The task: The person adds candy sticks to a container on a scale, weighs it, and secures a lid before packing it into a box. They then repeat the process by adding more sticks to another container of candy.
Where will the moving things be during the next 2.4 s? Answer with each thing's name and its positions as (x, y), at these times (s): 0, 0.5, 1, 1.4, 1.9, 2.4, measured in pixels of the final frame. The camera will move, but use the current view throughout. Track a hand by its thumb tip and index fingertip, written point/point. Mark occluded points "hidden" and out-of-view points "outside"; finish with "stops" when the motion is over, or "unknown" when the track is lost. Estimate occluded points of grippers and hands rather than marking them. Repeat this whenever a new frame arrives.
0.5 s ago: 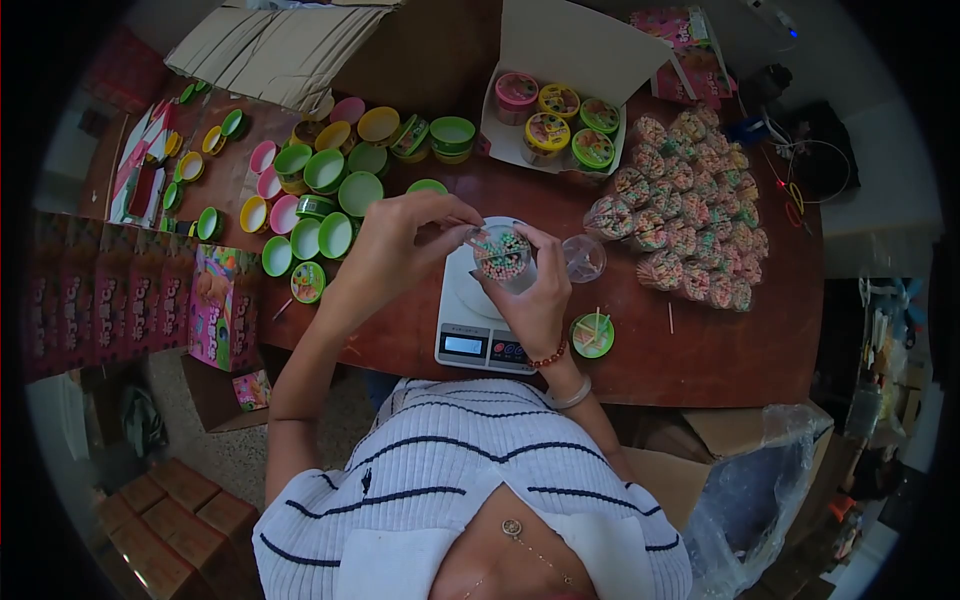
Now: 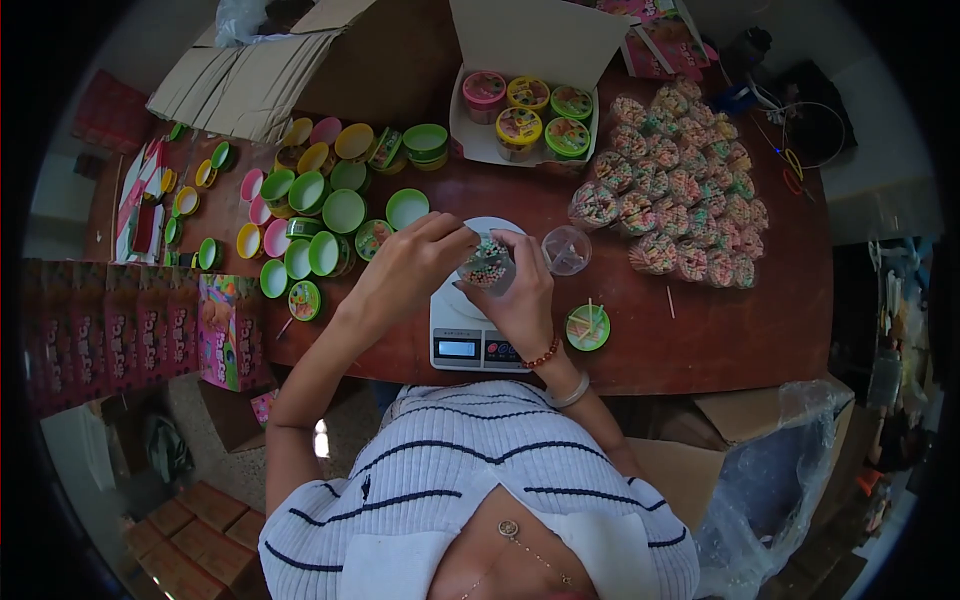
single pale candy stick: (452, 238) (456, 241) (459, 244) (303, 237) (303, 266) hidden
left hand: (455, 259)/(466, 243) (457, 257)/(458, 243) (449, 255)/(456, 234) (302, 250)/(300, 235) (298, 271)/(295, 257) (452, 253)/(455, 242)
right hand: (467, 281)/(497, 232) (463, 282)/(492, 235) (461, 294)/(501, 224) (563, 263)/(589, 228) (467, 246)/(464, 220) (581, 247)/(575, 235)

